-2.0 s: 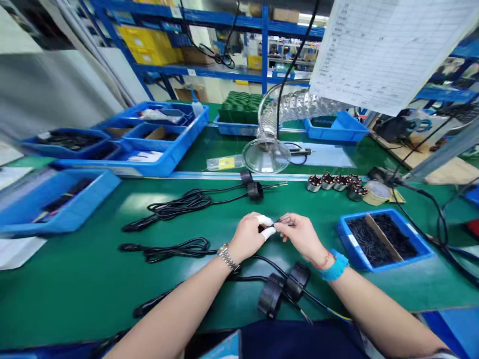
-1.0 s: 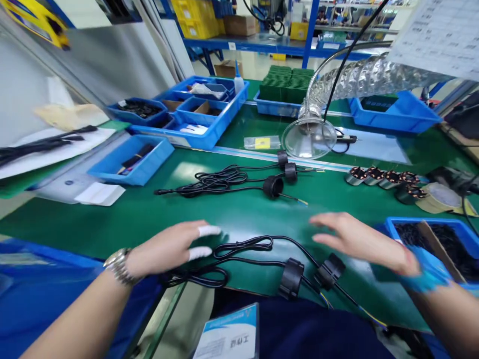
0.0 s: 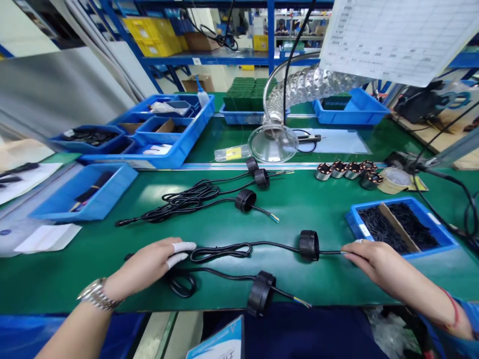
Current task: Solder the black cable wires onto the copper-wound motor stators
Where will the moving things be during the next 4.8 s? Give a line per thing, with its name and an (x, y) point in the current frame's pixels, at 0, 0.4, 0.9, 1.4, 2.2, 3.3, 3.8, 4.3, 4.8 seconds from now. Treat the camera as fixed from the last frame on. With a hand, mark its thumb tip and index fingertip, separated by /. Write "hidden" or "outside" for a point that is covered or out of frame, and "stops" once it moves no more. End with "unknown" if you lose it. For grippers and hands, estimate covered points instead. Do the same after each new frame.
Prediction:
black cable with round cap: (308, 245) (302, 240) (297, 236) stops
left hand: (183, 253)/(193, 246) (279, 247)/(291, 234) (301, 231)/(303, 232) stops
right hand: (347, 253)/(340, 255) (332, 239)/(325, 239) (387, 221)/(379, 225) (378, 229)/(371, 231) (373, 229)/(366, 230) (330, 207)/(329, 207) (329, 208)/(329, 209) (329, 213)/(330, 214) (310, 228)/(312, 230)

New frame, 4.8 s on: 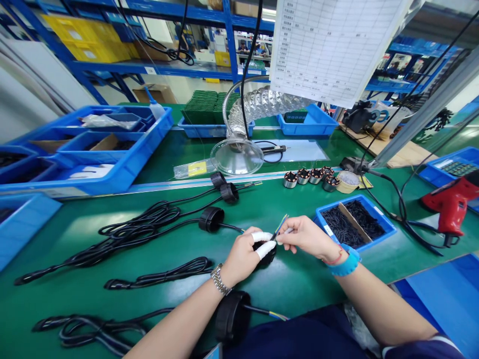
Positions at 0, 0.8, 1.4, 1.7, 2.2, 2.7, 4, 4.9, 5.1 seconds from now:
black cable with round cap: (265, 250) (260, 249) (264, 249) (267, 254) (267, 261) (267, 262) (261, 247) (227, 210) (227, 210)
left hand: (273, 243)/(274, 244) (270, 240)/(266, 241) (270, 240)/(271, 237) (271, 240)/(276, 244) (273, 241)/(275, 249) (274, 241)/(278, 245) (196, 265)/(211, 242) (122, 277)/(130, 253) (163, 334)/(181, 304)
right hand: (277, 238)/(280, 239) (283, 211)/(284, 213) (328, 217)/(325, 221) (334, 224)/(332, 227) (302, 217)/(299, 213) (291, 215)/(290, 214) (271, 260)/(269, 252) (246, 238)/(246, 235) (264, 320)/(267, 312)

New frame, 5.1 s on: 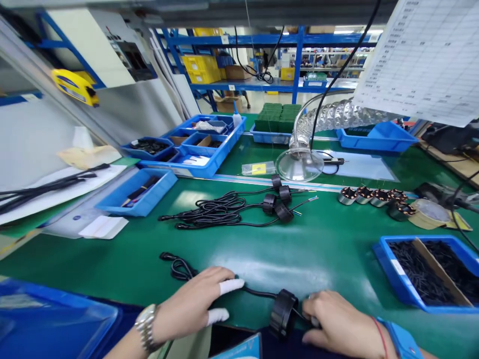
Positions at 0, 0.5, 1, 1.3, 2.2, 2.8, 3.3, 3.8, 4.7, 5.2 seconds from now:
black cable with round cap: (284, 313) (285, 285) (308, 293) (312, 293) (306, 288) (307, 289) (307, 289) (307, 288) (303, 271) (303, 273)
left hand: (229, 301)/(242, 282) (297, 276)/(302, 262) (327, 278)/(317, 289) (324, 280)/(314, 291) (322, 277)/(324, 280) (322, 279)/(325, 279) (323, 279)/(325, 283) (322, 277)/(325, 280) (314, 258)/(315, 265) (314, 253)/(313, 258)
right hand: (310, 334)/(314, 328) (318, 271)/(311, 275) (335, 263)/(328, 266) (331, 262)/(334, 277) (418, 265)/(403, 257) (414, 254)/(409, 256) (404, 250)/(403, 257) (417, 252)/(413, 254) (314, 255)/(311, 255) (337, 233)/(334, 233)

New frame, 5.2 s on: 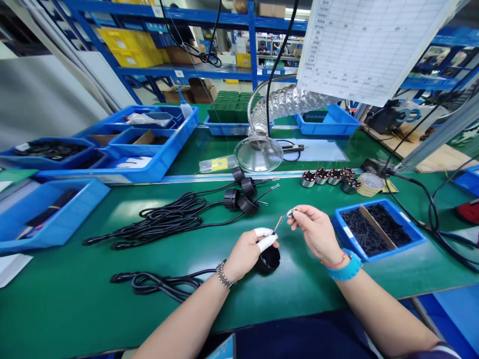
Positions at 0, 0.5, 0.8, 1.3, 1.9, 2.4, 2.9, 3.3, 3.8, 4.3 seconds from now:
black cable with round cap: (268, 259) (268, 260) (268, 259) (268, 260) (267, 261) (267, 262) (267, 266) (267, 267) (267, 266) (257, 231)
left hand: (277, 237)/(278, 242) (278, 238)/(278, 243) (278, 237)/(278, 241) (277, 238)/(278, 243) (278, 239)/(278, 247) (277, 240)/(278, 249) (280, 244)/(279, 255) (281, 245)/(278, 256) (280, 246)/(278, 256) (269, 232)/(259, 208)
right hand: (295, 214)/(293, 214) (293, 215)/(291, 215) (292, 217)/(290, 218) (287, 222)/(286, 222) (290, 217)/(287, 215) (282, 232)/(279, 215) (291, 218)/(289, 217) (291, 220)/(290, 220) (290, 231)/(285, 217) (397, 245)/(383, 240)

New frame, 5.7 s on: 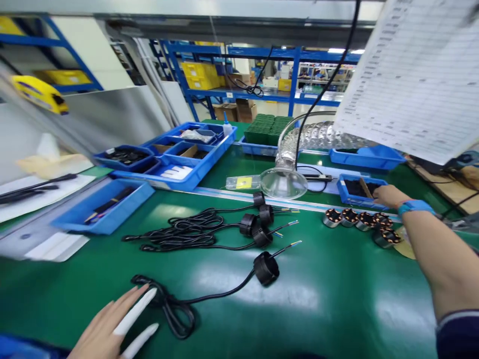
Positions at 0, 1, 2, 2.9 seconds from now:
black cable with round cap: (266, 268) (280, 249) (268, 276) (248, 266)
blue divided tray of black sleeves: (364, 190) (353, 193) stops
left hand: (144, 326)/(150, 293) (175, 269)/(182, 258) (135, 297)/(154, 281) (198, 219)/(200, 217)
right hand: (371, 195)/(375, 195) (281, 268)/(272, 250) (257, 284)/(259, 271) (251, 216)/(248, 214)

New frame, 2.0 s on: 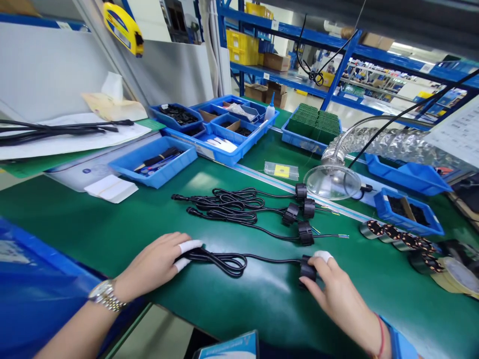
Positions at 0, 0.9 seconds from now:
black cable with round cap: (308, 270) (288, 255)
black cable with round cap: (301, 191) (301, 202)
left hand: (185, 255)/(200, 245) (244, 197)/(242, 196)
right hand: (306, 276)/(307, 264) (298, 208)/(292, 205)

